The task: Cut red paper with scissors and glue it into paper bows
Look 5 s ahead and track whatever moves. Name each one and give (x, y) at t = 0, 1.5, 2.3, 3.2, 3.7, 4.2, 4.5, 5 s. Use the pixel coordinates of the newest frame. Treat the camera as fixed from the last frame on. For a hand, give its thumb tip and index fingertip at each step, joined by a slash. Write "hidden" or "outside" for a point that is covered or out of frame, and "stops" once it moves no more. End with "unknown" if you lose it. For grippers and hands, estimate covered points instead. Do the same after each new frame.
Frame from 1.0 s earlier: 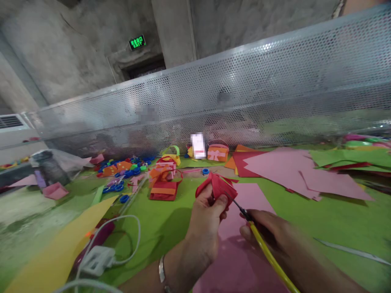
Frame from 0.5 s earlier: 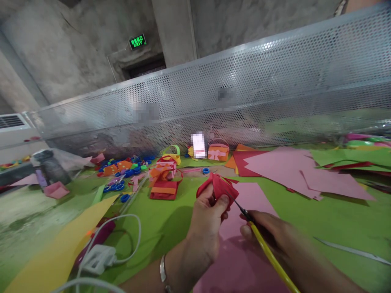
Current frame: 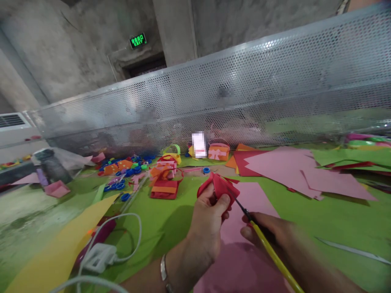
yellow and red handled scissors: (257, 230) (262, 232) (272, 211) (280, 209) (276, 202) (267, 200) (267, 196) (294, 182)
folded red paper: (221, 188) (230, 194) (235, 194) (232, 195) (243, 204) (244, 207) (245, 206) (246, 198)
left hand: (236, 196)/(230, 186) (249, 203)/(240, 193) (251, 201)/(242, 189) (240, 205)/(243, 196) (253, 217)/(256, 203) (260, 221)/(252, 206) (260, 221)/(251, 208) (251, 216)/(248, 200)
right hand: (240, 226)/(251, 242) (240, 222)/(246, 236) (250, 205)/(247, 196) (253, 206)/(253, 190) (257, 197)/(256, 188) (262, 199)/(252, 191) (265, 195)/(254, 187) (272, 182)/(274, 179)

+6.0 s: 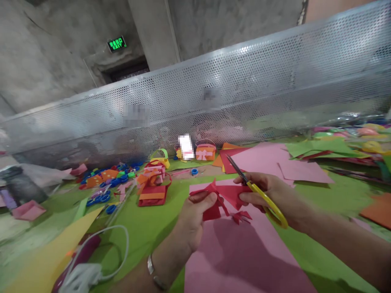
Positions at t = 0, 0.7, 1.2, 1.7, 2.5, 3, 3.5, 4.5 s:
yellow and red handled scissors: (257, 190) (253, 197) (266, 198) (261, 205) (252, 217) (252, 218) (256, 220) (264, 224)
folded red paper: (221, 197) (219, 201) (197, 183) (203, 187) (207, 191) (207, 191) (206, 192) (212, 200)
left hand: (220, 192)/(218, 193) (225, 197)/(219, 197) (198, 178)/(194, 181) (204, 183)/(201, 186) (206, 187)/(205, 190) (207, 186)/(205, 190) (206, 187)/(205, 190) (213, 194)/(211, 198)
right hand: (236, 195)/(235, 183) (234, 202)/(235, 189) (251, 202)/(240, 199) unknown

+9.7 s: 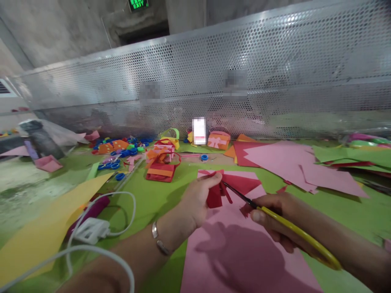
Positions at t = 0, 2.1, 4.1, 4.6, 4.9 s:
yellow and red handled scissors: (270, 214) (278, 191) hidden (271, 213) (273, 214)
folded red paper: (225, 184) (229, 190) (212, 168) (218, 174) (223, 178)
left hand: (222, 174)/(224, 178) (229, 176)/(229, 184) (216, 170)/(211, 168) (221, 177)/(219, 176) (226, 180)/(222, 179)
right hand: (243, 214)/(251, 227) (254, 191)/(255, 181) unknown

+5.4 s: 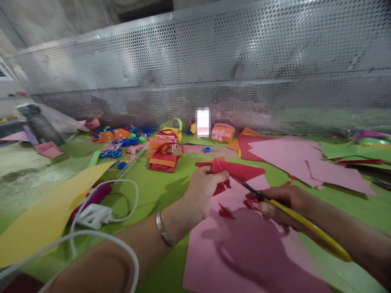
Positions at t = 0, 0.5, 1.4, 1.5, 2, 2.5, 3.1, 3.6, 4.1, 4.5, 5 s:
yellow and red handled scissors: (278, 206) (276, 206) (273, 208) (273, 208) (271, 206) (265, 210) (264, 212) (266, 210) (270, 208) (273, 206) (273, 206)
left hand: (232, 173)/(228, 172) (234, 173)/(230, 174) (229, 175)/(229, 173) (229, 175)/(229, 173) (236, 178)/(231, 174) (235, 186)/(232, 178) (234, 187)/(233, 176) (238, 186)/(234, 175) (230, 167)/(224, 167) (235, 170)/(226, 169) (237, 174)/(226, 172)
right hand: (251, 208)/(254, 213) (250, 206)/(262, 220) (244, 211)/(252, 217) (243, 211)/(254, 218) (245, 208)/(252, 216) (243, 208)/(255, 214) (243, 208)/(255, 216) (243, 210)/(257, 220) (248, 204)/(255, 210) (245, 207)/(251, 217) (247, 206)/(253, 217)

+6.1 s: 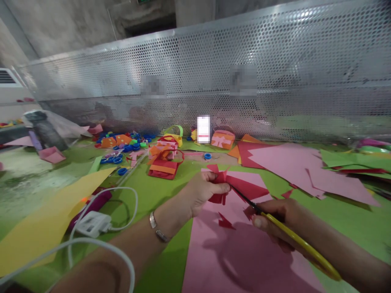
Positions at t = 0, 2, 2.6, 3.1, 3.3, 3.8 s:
yellow and red handled scissors: (273, 220) (274, 218) (296, 209) (323, 189) (332, 183) (332, 183)
folded red paper: (229, 185) (227, 185) (224, 177) (199, 160) (207, 163) (218, 178)
left hand: (233, 188)/(229, 183) (234, 190)/(228, 182) (228, 180)/(223, 175) (204, 156)/(202, 156) (203, 159)/(210, 160) (215, 172)/(221, 174)
right hand: (248, 222)/(248, 224) (244, 219)/(248, 225) (260, 205)/(253, 200) unknown

